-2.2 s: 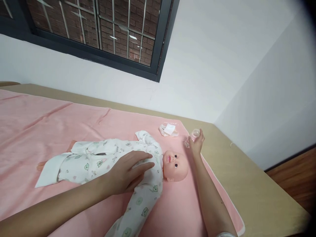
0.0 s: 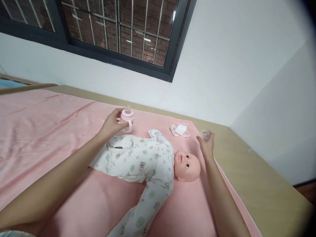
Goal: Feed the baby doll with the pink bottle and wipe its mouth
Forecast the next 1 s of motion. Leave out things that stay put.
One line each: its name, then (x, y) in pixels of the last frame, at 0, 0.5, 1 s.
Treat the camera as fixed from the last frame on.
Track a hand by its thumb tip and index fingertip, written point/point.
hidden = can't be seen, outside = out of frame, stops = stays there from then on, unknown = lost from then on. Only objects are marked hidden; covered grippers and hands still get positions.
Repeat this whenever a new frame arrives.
clear bottle cap: (205, 136) (194, 146) (193, 146)
left hand: (132, 123)/(128, 112) (128, 128)/(122, 119) (126, 131)/(119, 118)
right hand: (198, 136)/(207, 131) (190, 147)/(196, 140) (193, 143)/(197, 140)

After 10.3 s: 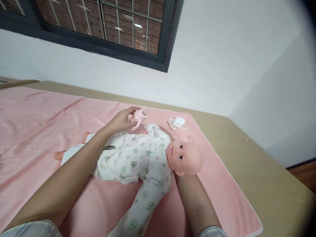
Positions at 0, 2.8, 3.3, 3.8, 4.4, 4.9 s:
pink baby bottle: (138, 118) (130, 121) stops
baby doll in white pajamas: (134, 158) (136, 159) (139, 162) (138, 159) stops
white wipe: (179, 122) (179, 122) (179, 122) (179, 122) (178, 122) (185, 129)
left hand: (137, 122)/(141, 111) (197, 143)/(192, 146) (198, 148)/(192, 153) (197, 130)/(188, 133) (181, 125)/(181, 129) (175, 123)/(175, 120)
right hand: (168, 142)/(171, 141) (180, 126)/(177, 127) (198, 124)/(194, 123) (186, 126)/(184, 125) (186, 126)/(183, 124) (190, 127)/(188, 124)

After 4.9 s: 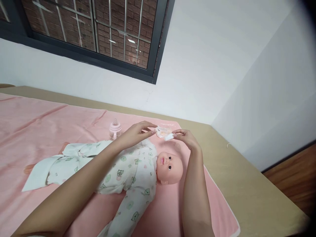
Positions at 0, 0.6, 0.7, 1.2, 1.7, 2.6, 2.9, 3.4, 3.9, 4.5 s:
white wipe: (170, 137) (153, 141) (151, 142) (150, 140) (146, 136) (156, 161) (156, 162) (155, 160) (156, 155) (158, 154)
left hand: (157, 132)/(158, 128) (155, 145)/(156, 137) (155, 147)/(155, 141) (154, 145)/(156, 145) (155, 138)/(153, 139) (159, 163)/(151, 159) (157, 162)/(152, 160) (155, 161)/(152, 160) (157, 156)/(155, 157) (159, 155)/(161, 157)
right hand: (173, 135)/(173, 132) (167, 135)/(158, 135) (167, 135)/(159, 137) (169, 134)/(157, 136) (165, 133)/(159, 131) (166, 142)/(165, 139) stops

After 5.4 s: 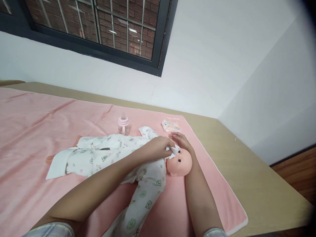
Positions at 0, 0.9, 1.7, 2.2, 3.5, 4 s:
left hand: (168, 152)/(172, 156) (166, 149)/(166, 151) (166, 154)/(162, 152) (165, 152)/(162, 153) (169, 150)/(174, 154) (168, 147)/(173, 151)

